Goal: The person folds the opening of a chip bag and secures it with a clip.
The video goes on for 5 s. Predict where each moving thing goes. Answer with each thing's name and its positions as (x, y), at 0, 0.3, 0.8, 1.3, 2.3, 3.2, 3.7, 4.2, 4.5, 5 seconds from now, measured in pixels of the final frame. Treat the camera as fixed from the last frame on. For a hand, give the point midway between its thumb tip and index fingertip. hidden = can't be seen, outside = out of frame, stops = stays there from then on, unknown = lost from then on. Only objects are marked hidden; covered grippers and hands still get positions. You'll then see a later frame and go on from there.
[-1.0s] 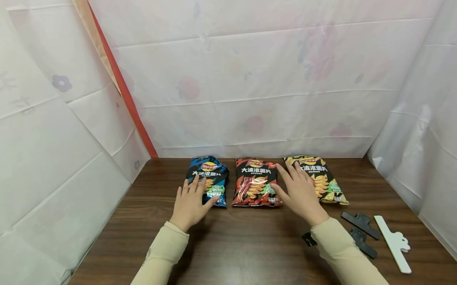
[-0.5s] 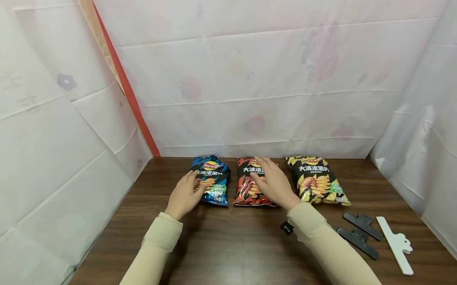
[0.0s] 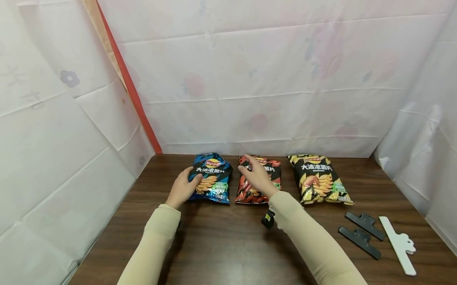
blue chip bag: (211, 178) (211, 178) (211, 177) (210, 178) (207, 179) (206, 182) (209, 184) (213, 188) (217, 190) (224, 193)
left hand: (190, 170) (186, 170) (185, 171) (186, 174) (185, 176) (185, 182) (188, 182) (194, 184) (198, 186) (205, 189)
right hand: (234, 160) (229, 163) (221, 170) (220, 172) (220, 176) (219, 181) (223, 183) (229, 186) (234, 187) (242, 191)

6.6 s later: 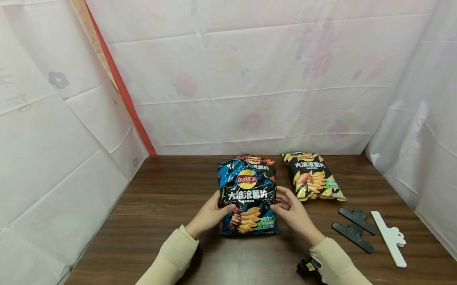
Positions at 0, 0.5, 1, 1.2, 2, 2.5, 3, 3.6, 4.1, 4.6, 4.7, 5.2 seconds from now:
left hand: (226, 194) (230, 195) (230, 195) (230, 195) (230, 196) (229, 196) (229, 193) (223, 172) (228, 157) (247, 159) (250, 161) (253, 172)
right hand: (268, 197) (273, 197) (274, 185) stops

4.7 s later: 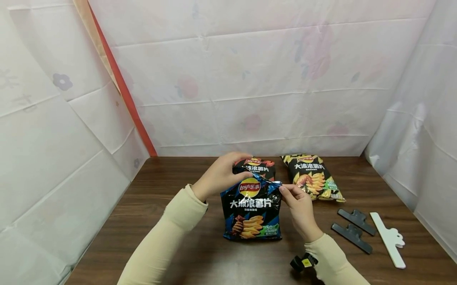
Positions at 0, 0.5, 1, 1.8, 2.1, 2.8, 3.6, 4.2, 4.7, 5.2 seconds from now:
left hand: (248, 167) (251, 177) (251, 176) (250, 172) (249, 171) (250, 171) (249, 173) stops

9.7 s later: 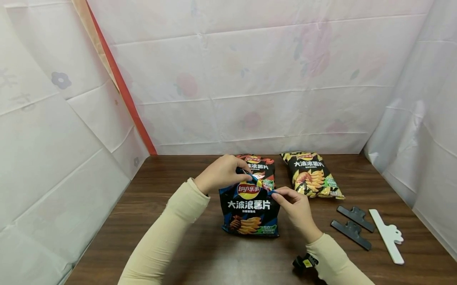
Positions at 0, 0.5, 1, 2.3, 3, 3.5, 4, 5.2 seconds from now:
right hand: (268, 194) (268, 195) (268, 195) (276, 193) (318, 193) (337, 205) (339, 221) (344, 227)

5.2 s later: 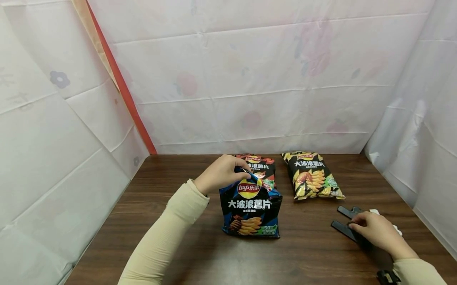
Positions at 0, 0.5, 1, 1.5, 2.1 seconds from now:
black bag clip: (351, 234) (351, 234) (343, 226) (332, 213) (318, 196)
right hand: (345, 227) (346, 226) (340, 219) (331, 205) (320, 185)

